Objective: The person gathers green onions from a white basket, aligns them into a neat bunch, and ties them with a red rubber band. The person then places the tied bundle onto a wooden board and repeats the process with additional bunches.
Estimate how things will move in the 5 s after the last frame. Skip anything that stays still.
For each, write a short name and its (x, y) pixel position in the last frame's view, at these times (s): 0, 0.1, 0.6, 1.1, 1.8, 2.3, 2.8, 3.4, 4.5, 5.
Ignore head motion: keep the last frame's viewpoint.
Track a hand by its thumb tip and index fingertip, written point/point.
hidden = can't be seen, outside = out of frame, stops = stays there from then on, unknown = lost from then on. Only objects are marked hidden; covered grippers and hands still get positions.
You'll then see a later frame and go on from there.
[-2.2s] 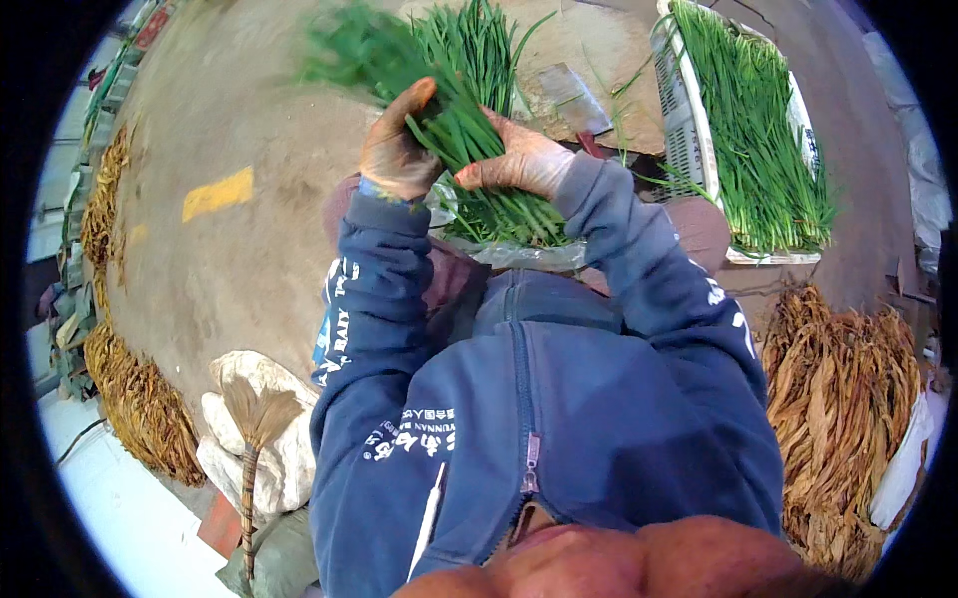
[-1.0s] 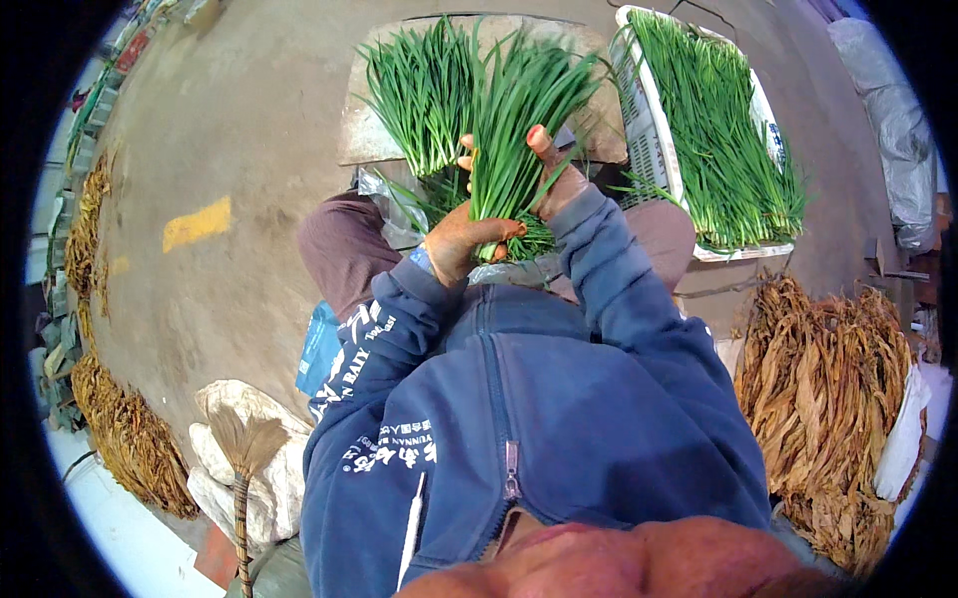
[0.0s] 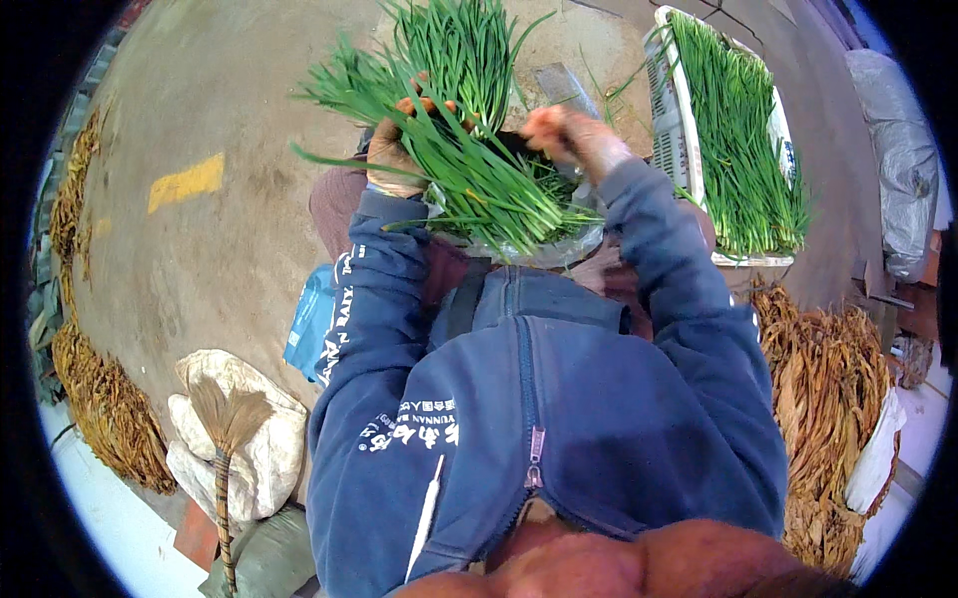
bunch of green onions: (446, 149) (442, 150) (431, 150) (407, 144) (414, 149) (547, 94) (596, 116) (597, 121) (616, 127) (600, 122)
left hand: (398, 104)/(422, 78) (383, 112)/(407, 80) (365, 122)/(371, 111) (344, 134)/(341, 116) (360, 129)/(355, 119) (530, 41)/(528, 14) (540, 159)/(537, 151) (559, 164)/(551, 158) (548, 195)/(531, 192) (591, 219)/(583, 193)
right hand: (553, 112)/(532, 122) (570, 114)/(556, 111) (567, 150)/(555, 140) (538, 175)/(544, 123) (560, 226)/(548, 197) (536, 127)/(522, 85) (608, 114)/(568, 89) (603, 117)/(574, 96) (622, 120)/(603, 95) (599, 121)/(577, 107)

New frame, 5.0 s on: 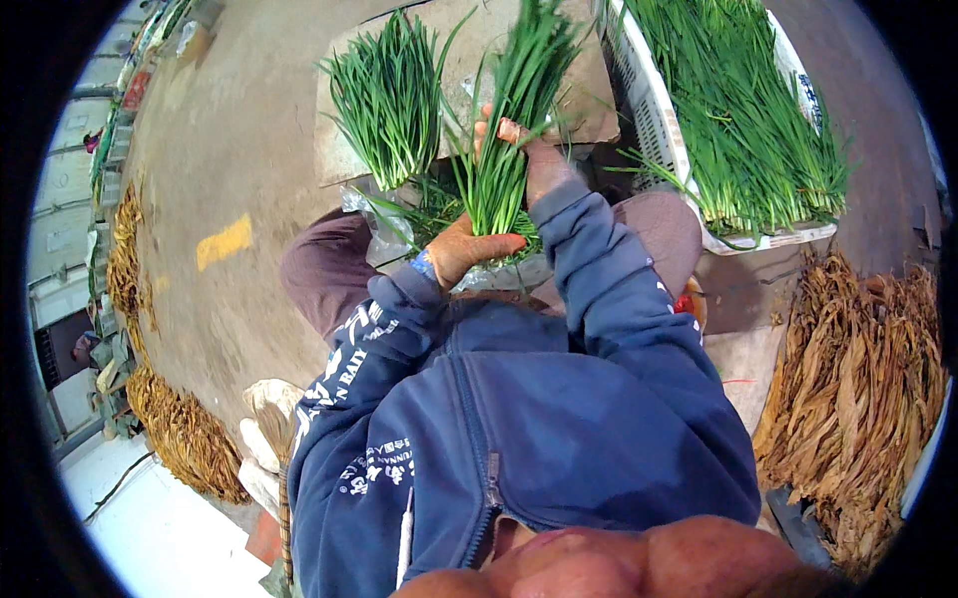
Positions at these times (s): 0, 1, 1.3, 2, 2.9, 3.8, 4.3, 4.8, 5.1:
bunch of green onions: (509, 127) (485, 154) (485, 152) (485, 157) (481, 152) (455, 120) (484, 133) (495, 156) (491, 149)
left hand: (517, 244)/(517, 211) (474, 200)/(502, 200) (499, 221)/(512, 221) (486, 216)/(511, 214) (488, 210)/(504, 210) (465, 238)/(476, 232) (489, 235)/(488, 228) (494, 236)/(509, 239) (500, 241)/(508, 236)
right hand: (504, 127)/(487, 116) (511, 201)/(525, 184) (516, 197)/(536, 189) (531, 207)/(549, 205) (481, 202)/(489, 199) (480, 218)/(475, 204) (479, 194)/(485, 185) (498, 205)/(504, 199) (531, 212)/(544, 217)

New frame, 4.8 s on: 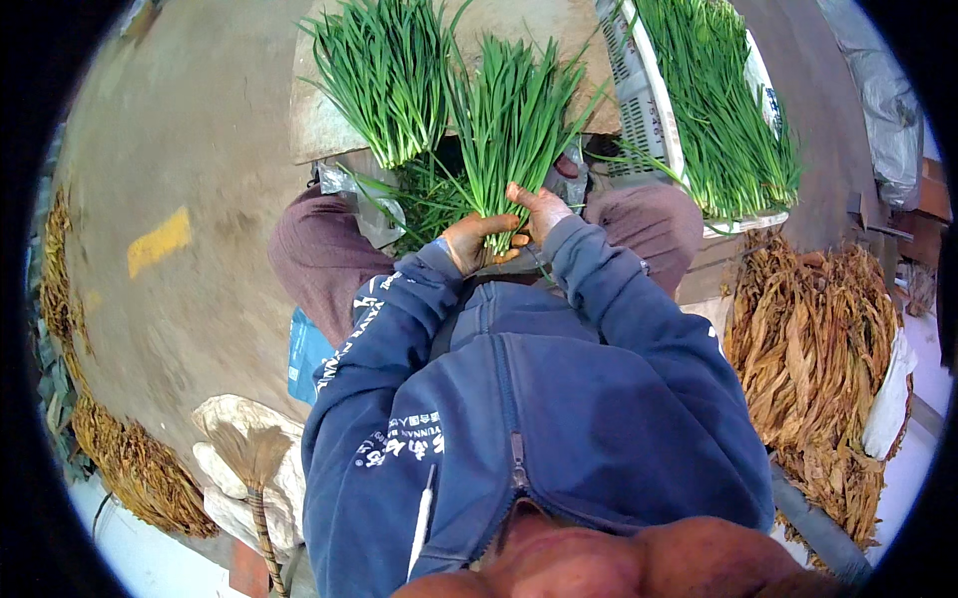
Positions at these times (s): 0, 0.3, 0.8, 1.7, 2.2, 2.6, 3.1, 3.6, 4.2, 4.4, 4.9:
left hand: (510, 218)/(521, 222) (518, 223)/(521, 219) (512, 216)/(518, 216) (493, 204)/(507, 207) (496, 204)/(510, 207) (493, 205)/(509, 205) (508, 209)/(526, 210) (484, 182)/(510, 184) (476, 178)/(505, 177) stops
right hand: (510, 187)/(508, 182) (540, 196)/(546, 200) (499, 188)/(520, 199) (495, 164)/(507, 160) (479, 158)/(484, 161) (491, 152)/(494, 162) (474, 176)/(500, 181) (495, 173)/(500, 176) (504, 156)/(502, 158) (501, 164)/(504, 160) (480, 197)/(479, 188)

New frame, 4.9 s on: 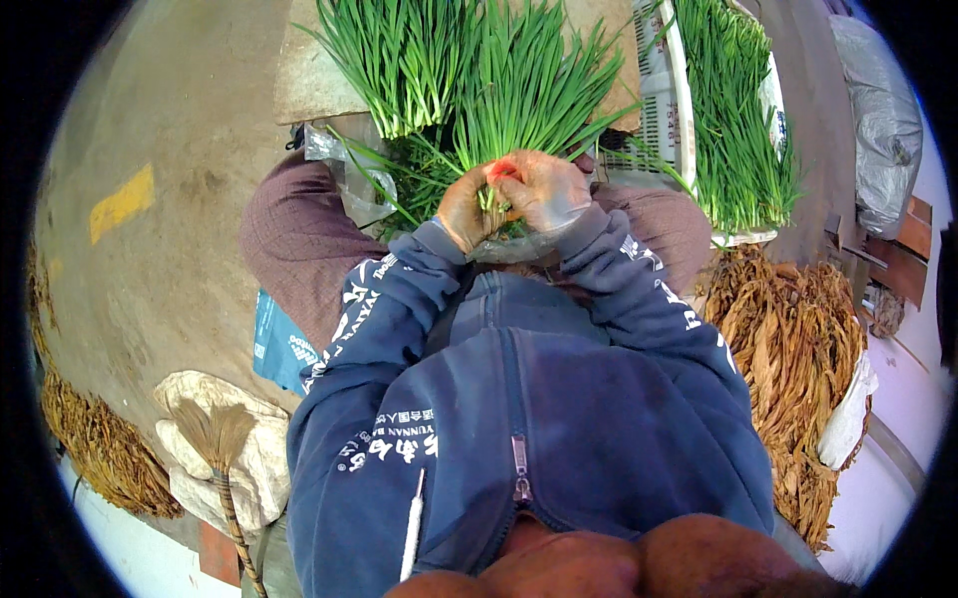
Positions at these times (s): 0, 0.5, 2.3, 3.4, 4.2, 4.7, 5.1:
bunch of green onions: (521, 105) (521, 104) (518, 103) (543, 111) (519, 115) stops
left hand: (486, 164)/(511, 166) (475, 147)/(515, 163) (517, 194)/(518, 193) (527, 228)/(529, 201) (500, 177)/(522, 178) (523, 200)/(533, 196) (527, 205)/(530, 196)
right hand: (495, 185)/(493, 173) (516, 174)/(511, 167) (566, 171)/(566, 155) (549, 136)/(524, 122) (526, 146)/(505, 145) (523, 157)/(517, 166) (558, 69)/(543, 73)

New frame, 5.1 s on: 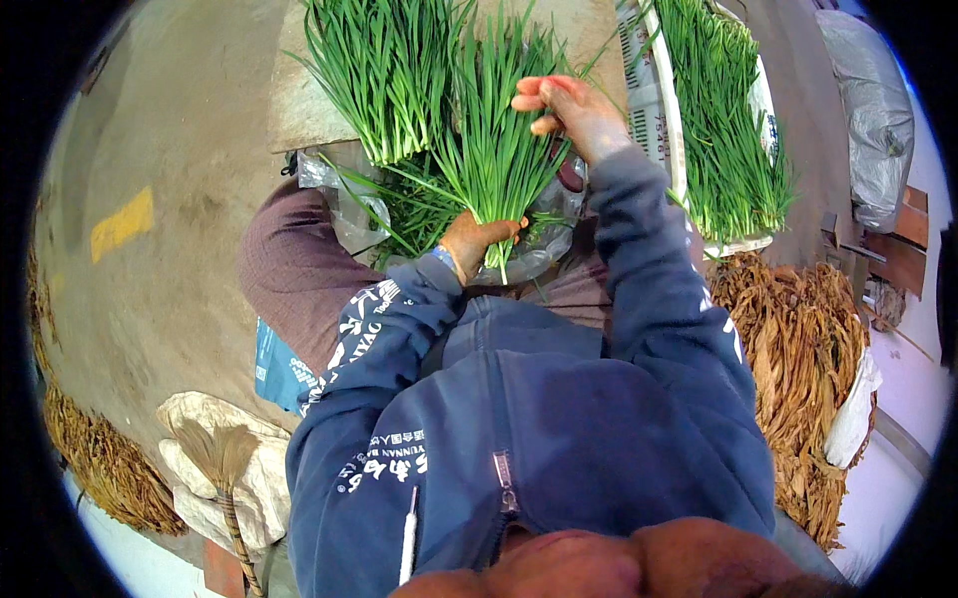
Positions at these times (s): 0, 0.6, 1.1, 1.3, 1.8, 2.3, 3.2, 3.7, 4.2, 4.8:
bunch of green onions: (501, 142) (501, 143) (499, 138) (500, 136) (503, 135) (511, 124) (511, 133) (510, 131) (503, 141) (503, 145)
left hand: (517, 228)/(520, 219) (512, 233)/(521, 219) (510, 231)/(518, 217) (511, 226)/(518, 213) (509, 228)/(516, 218) (510, 228)/(514, 213) (511, 222)/(512, 203) (506, 225)/(509, 205) (510, 213)/(519, 204) (501, 202)/(517, 211)
right hand: (541, 91)/(527, 95) (513, 103)/(505, 106) (499, 123)/(508, 128) (537, 101)/(532, 106) (493, 124)/(474, 100) (466, 146)/(475, 141) (481, 180)/(492, 178) (466, 183)/(491, 172) (520, 181)/(530, 188) (506, 202)/(512, 213)

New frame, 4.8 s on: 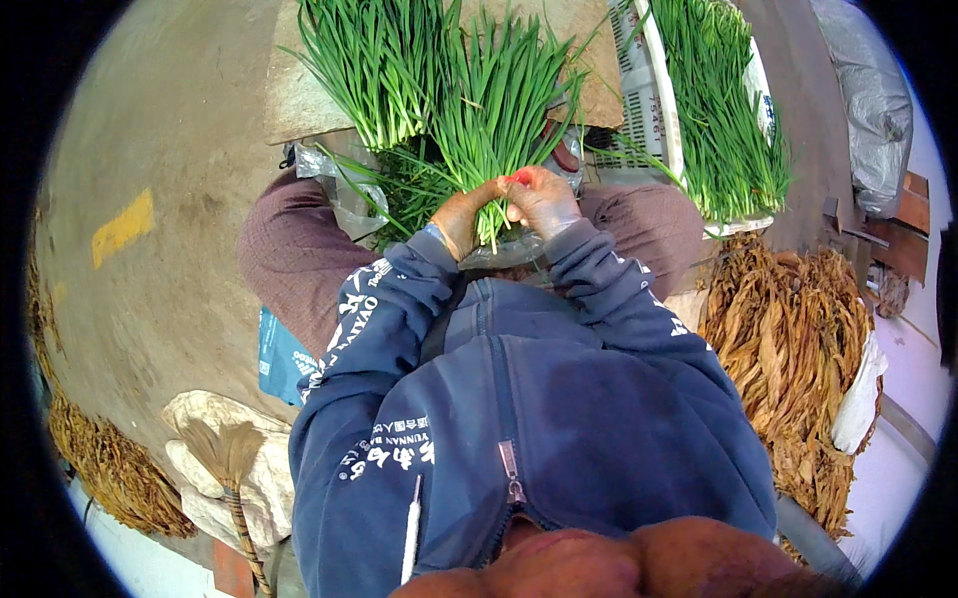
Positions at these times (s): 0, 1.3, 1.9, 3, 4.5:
bunch of green onions: (497, 127) (526, 95) (545, 109) outside (369, 46)
left hand: (497, 183)/(513, 192) (517, 214)/(527, 199) (520, 250)/(531, 228) (519, 58)/(508, 19) (369, 81)/(339, 76)
right hand: (501, 183)/(508, 194) (540, 172)/(522, 141) (551, 131)/(505, 121) outside (341, 36)/(353, 36)

